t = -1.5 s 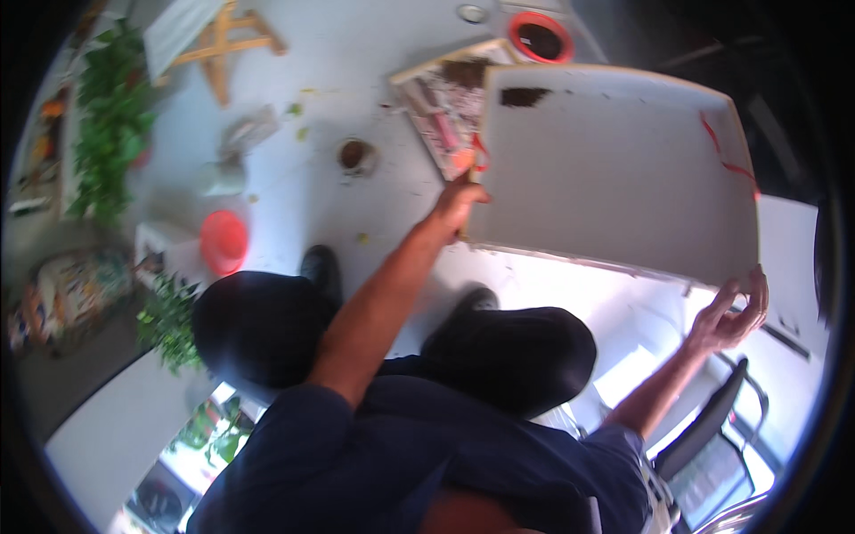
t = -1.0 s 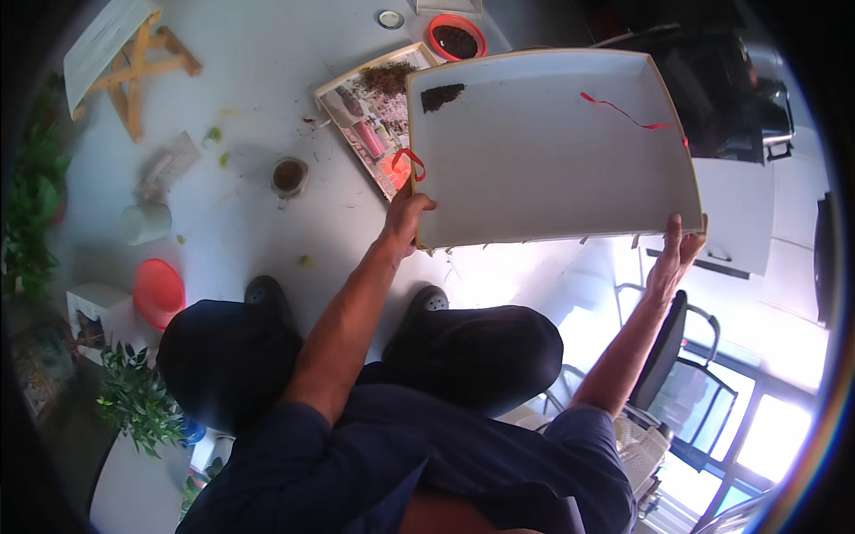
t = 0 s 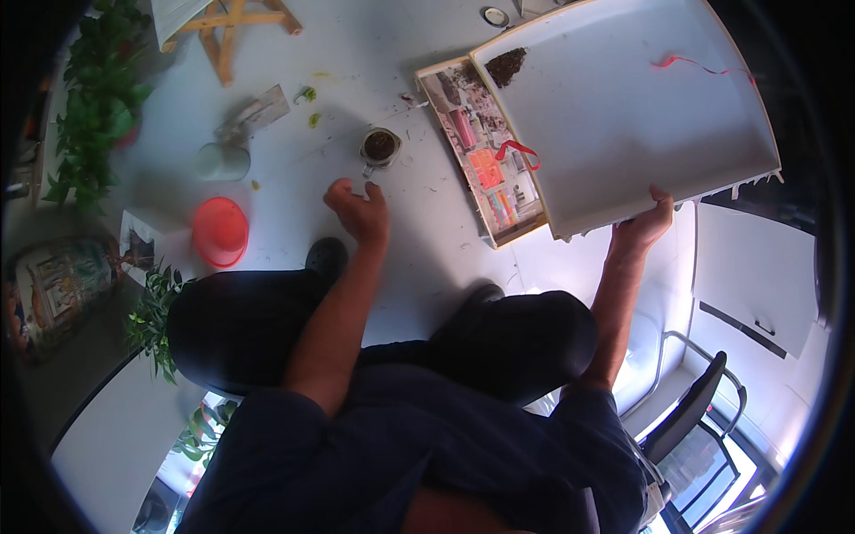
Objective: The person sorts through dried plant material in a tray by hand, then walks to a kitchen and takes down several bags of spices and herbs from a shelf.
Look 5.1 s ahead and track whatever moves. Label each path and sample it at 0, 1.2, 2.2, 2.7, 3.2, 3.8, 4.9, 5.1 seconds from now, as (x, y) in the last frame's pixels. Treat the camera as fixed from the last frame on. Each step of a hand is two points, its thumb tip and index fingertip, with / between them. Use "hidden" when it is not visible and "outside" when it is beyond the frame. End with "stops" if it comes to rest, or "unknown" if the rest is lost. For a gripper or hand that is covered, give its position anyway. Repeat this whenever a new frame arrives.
white cardboard box with red ribbons: (625, 117) (693, 108) (730, 96) (756, 68) hidden hidden (749, 125) (728, 132)
glass jar with handle: (379, 147) (491, 107) (524, 105) (545, 93) (559, 86) (568, 94) (520, 107) (459, 83)
left hand: (375, 183)/(355, 179) (487, 123)/(478, 135) (526, 117)/(512, 127) (546, 100)/(533, 111) (562, 95)/(550, 103) (564, 96)/(553, 113) (508, 119)/(501, 128) (452, 104)/(447, 114)
right hand: (655, 187)/(646, 165) (730, 224)/(725, 190) (724, 225)/(741, 199) (712, 231)/(733, 219) (714, 235)/(736, 233) (711, 229)/(750, 225) (747, 242)/(765, 222) (736, 233)/(760, 226)

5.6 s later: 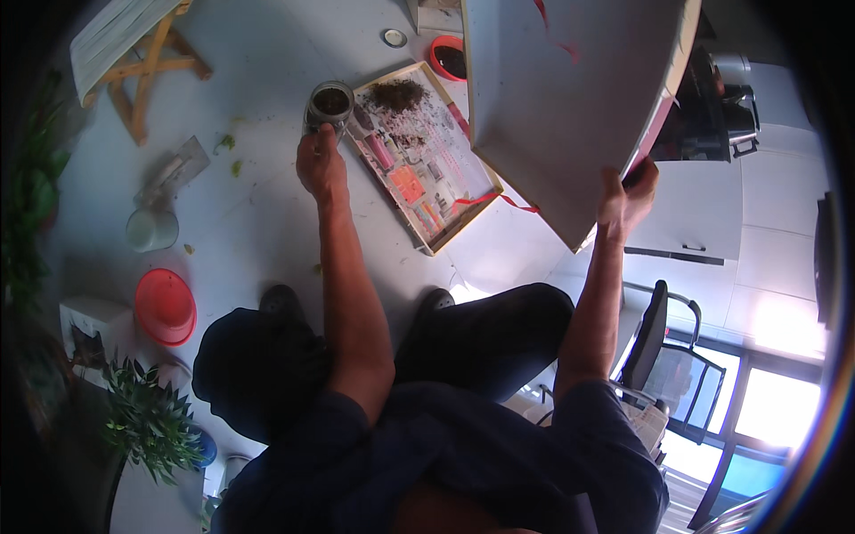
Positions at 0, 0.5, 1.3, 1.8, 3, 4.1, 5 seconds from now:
white cardboard box with red ribbons: (574, 100) (582, 120) (591, 237) (536, 278) (545, 207) stops
glass jar with handle: (329, 107) (326, 118) (315, 140) (313, 157) (262, 181) (293, 150) (293, 150)
printed cardboard tray: (417, 158) (417, 158) (417, 158) (417, 158) (410, 155) (392, 171) (392, 171)
clump of dried plant material: (395, 95) (395, 95) (395, 95) (395, 95) (395, 95) (384, 98) (415, 131)
left hand: (324, 125)/(325, 136) (324, 135)/(327, 142) (307, 155)/(309, 166) (300, 174)/(303, 185) (254, 201)/(257, 206) (508, 251)/(511, 213) (473, 240)/(480, 201)
right hand: (612, 166)/(636, 154) (629, 170)/(635, 163) (610, 295)/(603, 281) (549, 330)/(541, 323) (399, 242)/(399, 229) (396, 111)/(393, 98) (424, 138)/(413, 118)

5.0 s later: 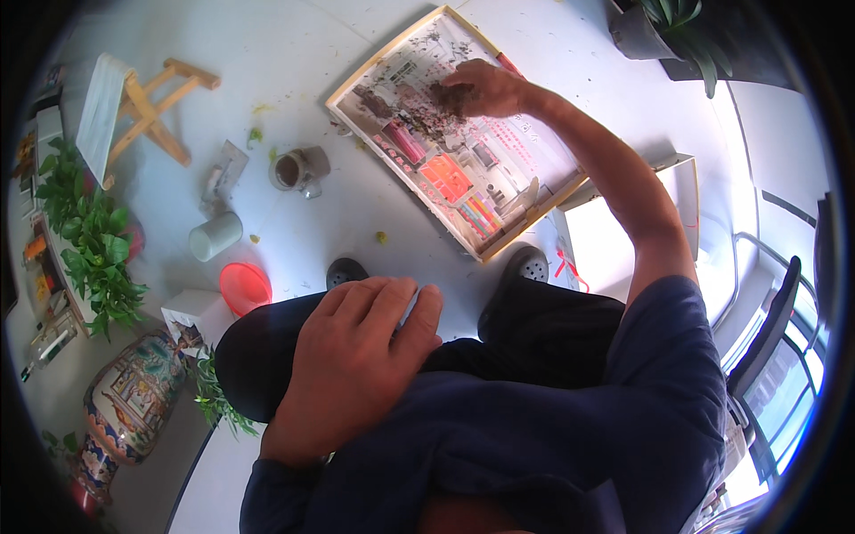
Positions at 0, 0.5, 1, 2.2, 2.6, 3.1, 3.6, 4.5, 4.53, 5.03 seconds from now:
clump of dried plant material: (452, 97) (443, 116) (452, 117) (466, 150) (448, 154) stops
right hand: (466, 105)/(448, 79) (443, 123)/(436, 115) (468, 126)/(454, 99) (476, 172)/(490, 130) (448, 67)/(447, 49) (358, 34)/(370, 17) (377, 27)/(377, 26) (389, 31)/(388, 29) (389, 31)/(388, 29) (387, 32)/(395, 31)

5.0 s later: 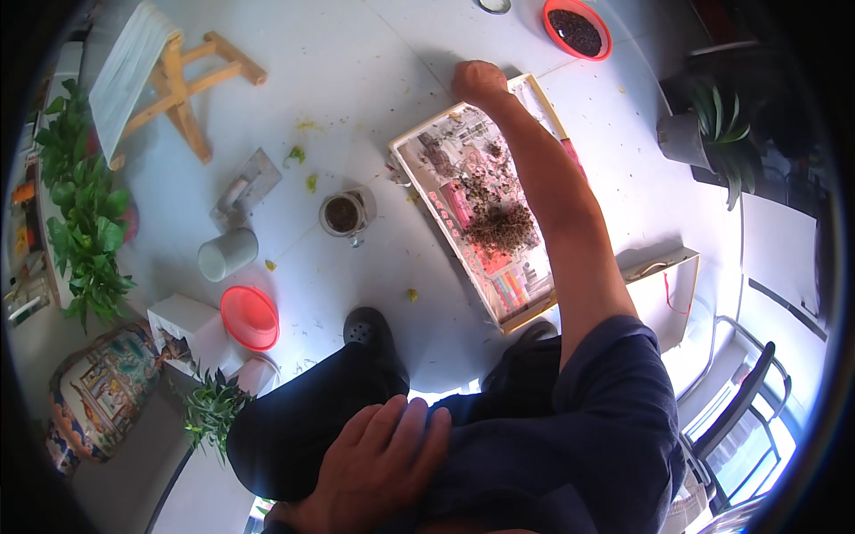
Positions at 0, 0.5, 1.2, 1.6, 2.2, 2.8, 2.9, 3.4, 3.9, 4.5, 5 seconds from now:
left hand: (434, 450)/(442, 417) (424, 459)/(430, 429) (440, 469)/(453, 435) (407, 466)/(416, 433) (411, 472)/(422, 447) (457, 497)/(469, 469) (441, 501)/(450, 470) (308, 232)/(295, 226) (271, 198)/(262, 207) (261, 204)/(264, 209) (281, 273)/(296, 272)
right hand: (456, 80)/(462, 80) (431, 84)/(431, 84) (427, 116)/(427, 113) (400, 100)/(402, 96) (399, 101)/(411, 100) (393, 236)/(415, 235) (407, 248)/(422, 243) (472, 286)/(465, 273) (523, 278)/(518, 266) (539, 274)/(534, 260) (510, 256)/(510, 247)

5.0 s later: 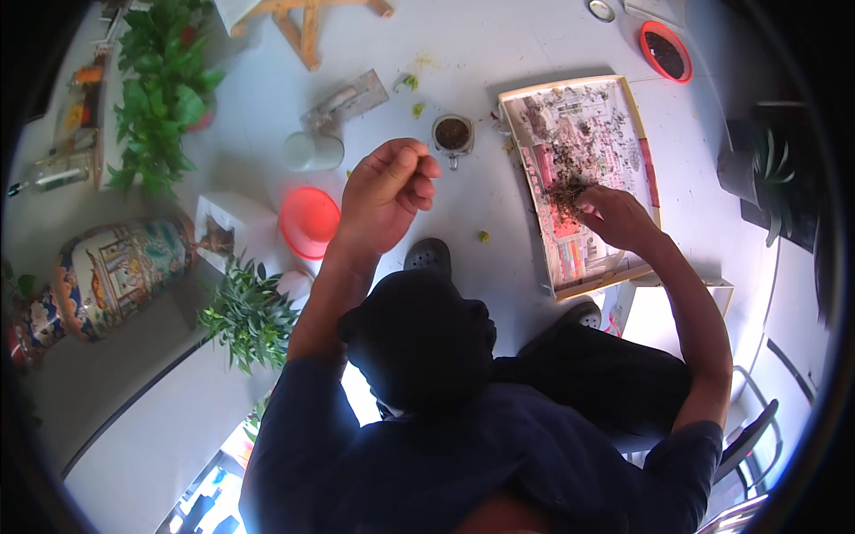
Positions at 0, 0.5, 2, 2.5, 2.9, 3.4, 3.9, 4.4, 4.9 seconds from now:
printed cardboard tray: (580, 184) (580, 184) (580, 184) (580, 184) (587, 194) (589, 190) (617, 199) (629, 196) (638, 177)
clump of dried plant material: (569, 196) (572, 193) (625, 210) stops
left hand: (400, 147)/(414, 151) (714, 244)/(713, 192) (682, 227)/(699, 204) (665, 189)/(679, 172) (671, 181)/(678, 171) (660, 189)/(664, 179) (588, 200)/(594, 190) (588, 175)/(591, 164) (601, 136)/(601, 127)
right hand: (586, 216)/(588, 209) (560, 194)/(559, 188) (634, 197)/(634, 193) (600, 264)/(599, 260) (609, 285)/(610, 299) (599, 277)/(590, 285) (634, 271)/(625, 265) (648, 263)/(643, 262) (675, 248)/(669, 239)

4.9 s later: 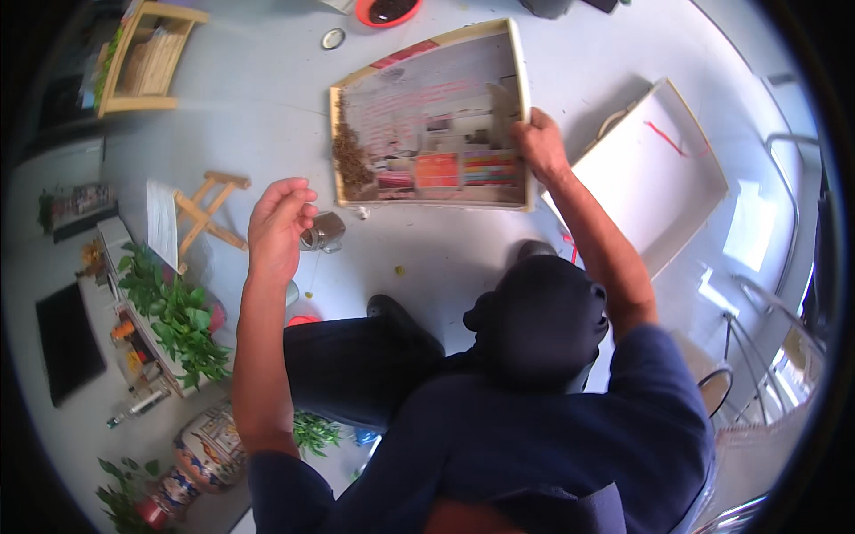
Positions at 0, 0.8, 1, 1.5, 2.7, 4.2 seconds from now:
printed cardboard tray: (433, 123) (302, 131) (249, 154) (373, 122) (205, 195) (407, 172)
clump of dried plant material: (351, 158) (351, 158) (351, 158) (351, 158) (344, 143) (467, 84)
left hand: (297, 189)/(301, 179) (272, 148)/(298, 152) (289, 158)/(320, 161) (295, 197)/(319, 180) (245, 184)/(295, 172) (299, 212)/(331, 189)
right hand: (516, 129)/(511, 127) (606, 118)/(591, 101) (628, 91)/(601, 68) outside (306, 226)/(264, 154) (392, 116)/(367, 84)

